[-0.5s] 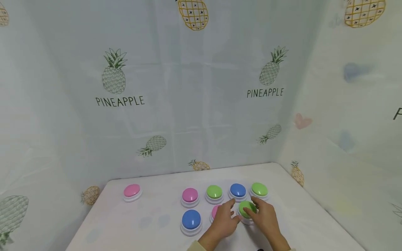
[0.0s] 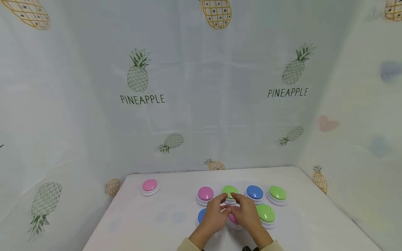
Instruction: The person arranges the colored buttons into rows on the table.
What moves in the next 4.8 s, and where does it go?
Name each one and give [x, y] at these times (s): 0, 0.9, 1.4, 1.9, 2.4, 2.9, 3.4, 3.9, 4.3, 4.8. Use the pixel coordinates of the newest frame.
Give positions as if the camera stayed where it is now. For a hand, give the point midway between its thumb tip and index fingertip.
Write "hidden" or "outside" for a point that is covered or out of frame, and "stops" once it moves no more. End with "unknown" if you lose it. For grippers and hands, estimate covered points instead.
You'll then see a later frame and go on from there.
pink button with white base: [150, 186] [150, 186] [149, 186] [150, 186] [150, 187] [149, 188] [150, 192] [150, 194] [152, 196] [156, 194]
left hand: [230, 204] [159, 196] [143, 193] [143, 191] [144, 191] [143, 192] [141, 197] [143, 201] [145, 202] [149, 199]
right hand: [231, 205] [163, 199] [150, 193] [151, 189] [151, 191] [150, 192] [153, 194] [154, 198] [155, 198] [158, 195]

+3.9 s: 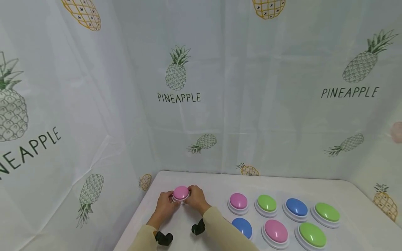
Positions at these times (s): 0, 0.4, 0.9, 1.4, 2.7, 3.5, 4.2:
pink button with white base: [181, 194] [183, 196] [186, 195] [196, 190] [251, 190] [305, 206] hidden
left hand: [175, 201] [177, 202] [181, 200] [192, 194] [248, 195] [302, 209] unknown
right hand: [186, 199] [187, 200] [190, 197] [200, 193] [257, 194] [314, 213] unknown

